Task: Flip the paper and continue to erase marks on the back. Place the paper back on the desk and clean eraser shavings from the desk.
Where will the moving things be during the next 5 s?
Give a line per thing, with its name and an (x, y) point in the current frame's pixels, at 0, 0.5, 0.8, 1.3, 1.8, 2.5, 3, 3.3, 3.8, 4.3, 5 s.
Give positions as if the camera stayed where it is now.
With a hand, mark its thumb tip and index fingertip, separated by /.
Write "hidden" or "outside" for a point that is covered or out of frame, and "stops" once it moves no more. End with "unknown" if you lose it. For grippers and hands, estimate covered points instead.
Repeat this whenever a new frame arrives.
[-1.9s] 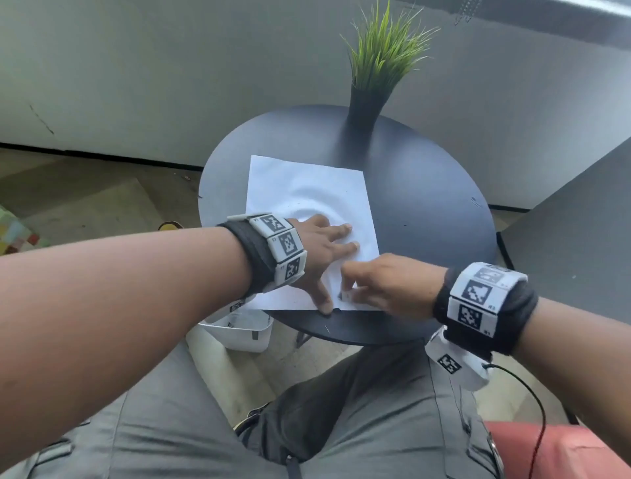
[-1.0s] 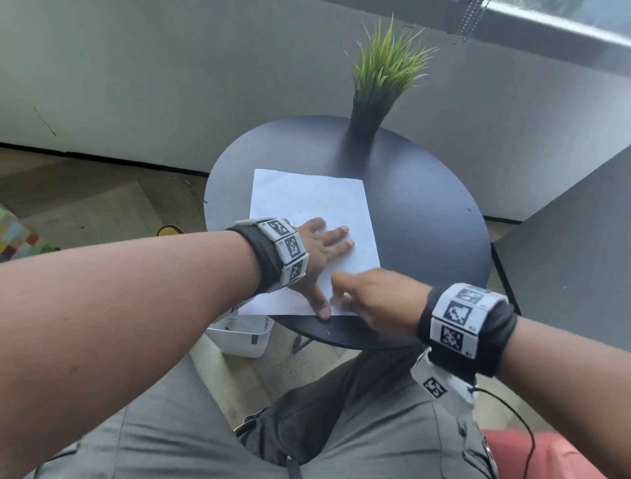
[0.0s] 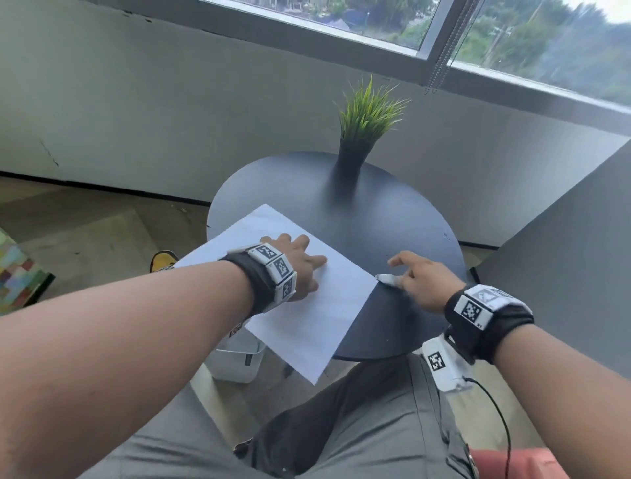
white paper sheet: (286, 288) (283, 322) (261, 320) (327, 199) (341, 198) (397, 196) (385, 188) (378, 188) (386, 189) (385, 194) (380, 203)
small white eraser: (388, 281) (389, 281) (389, 281) (389, 281) (389, 281) (389, 281) (391, 263) (389, 191) (398, 204) stops
left hand: (319, 281)/(322, 259) (296, 276)/(280, 249) (270, 257)/(258, 252) (285, 163)/(275, 137) (279, 197)/(278, 199) (342, 218)/(357, 190) (355, 216)/(357, 213) (347, 199)/(347, 206) (331, 179)/(333, 185) (337, 191)/(330, 193) (316, 255)/(315, 236)
right hand: (386, 278)/(389, 269) (357, 334)/(364, 346) (341, 314)/(347, 314) (376, 222)/(382, 225) (410, 213)/(404, 221) (415, 232)/(420, 233) (398, 259)/(399, 251) (391, 188)/(391, 186) (360, 223)/(356, 208) (337, 278)/(326, 249) (371, 262)/(380, 256)

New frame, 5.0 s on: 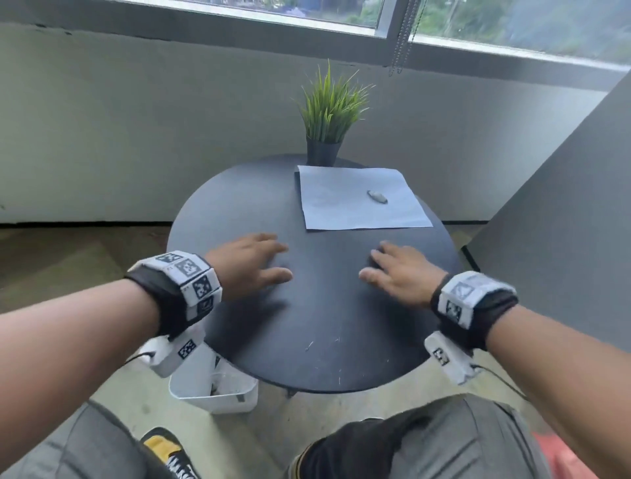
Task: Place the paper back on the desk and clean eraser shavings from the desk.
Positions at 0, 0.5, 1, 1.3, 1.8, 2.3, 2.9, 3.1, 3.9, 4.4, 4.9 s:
left hand: (294, 278)/(291, 253) (313, 261)/(320, 233) (305, 297)/(302, 251) (312, 296)/(309, 274) (275, 291)/(263, 260) (313, 272)/(318, 241) (311, 270)/(293, 241) (307, 324)/(310, 294) (265, 316)/(246, 276) (282, 309)/(269, 320) (295, 282)/(291, 275)
right hand: (357, 274)/(367, 262) (326, 308)/(322, 297) (366, 271)/(368, 245) (381, 279)/(374, 255) (372, 292)/(386, 273) (354, 277)/(372, 268) (345, 353)/(355, 301) (386, 309)/(400, 276) (310, 317)/(336, 283) (295, 325)/(284, 314) (315, 269)/(318, 247)

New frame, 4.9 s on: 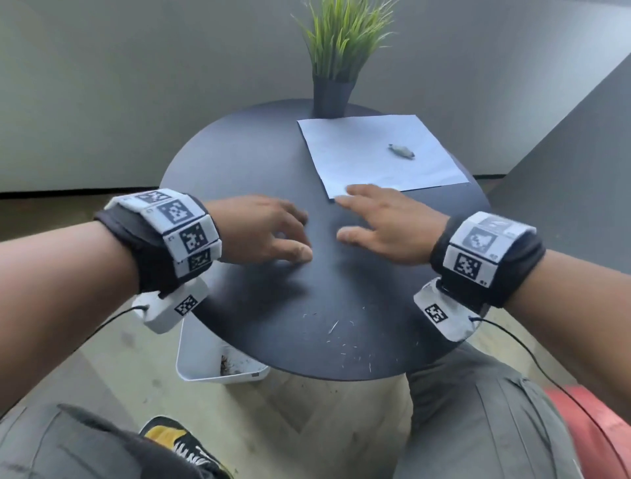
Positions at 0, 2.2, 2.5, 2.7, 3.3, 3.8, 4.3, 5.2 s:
white plastic waste bin: (217, 356) (232, 412) (216, 429) (201, 435) (177, 417) (195, 409) (203, 399) (197, 394)
left hand: (313, 253)/(305, 243) (188, 373)/(186, 389) (155, 403)/(155, 434) (145, 401)/(140, 447) (149, 388)/(141, 431) (155, 384)/(150, 420) (160, 381)/(161, 403) (157, 376)/(160, 402)
right hand: (335, 236)/(335, 209) (276, 385)/(320, 318) (252, 371)/(293, 291) (290, 346)/(325, 295) outside/(152, 362) (191, 467)/(197, 355) (228, 424)/(224, 324) (249, 432)/(233, 340)

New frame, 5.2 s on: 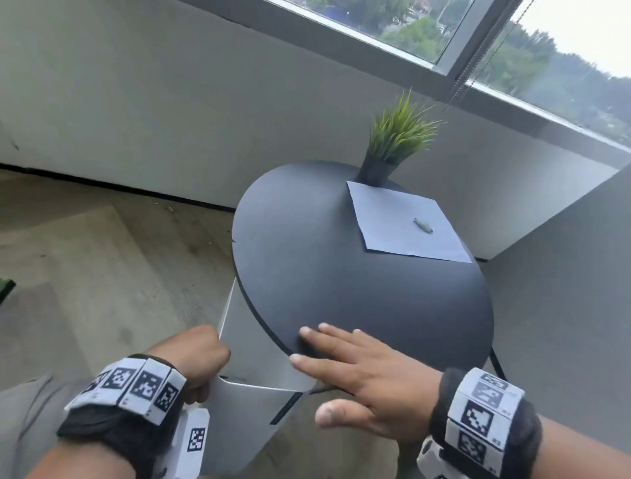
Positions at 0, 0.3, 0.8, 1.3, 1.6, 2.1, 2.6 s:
left hand: (213, 364)/(209, 389) (213, 365)/(214, 385) (216, 366)/(216, 386) (216, 366)/(217, 383) (213, 368)/(209, 393) (221, 369)/(217, 372) (225, 370)/(216, 381)
right hand: (321, 412)/(303, 341) (316, 332)/(314, 281) (300, 275)/(284, 239) (312, 280)/(318, 243) (293, 425)/(276, 334) (406, 361)/(422, 332) (336, 386)/(323, 339)

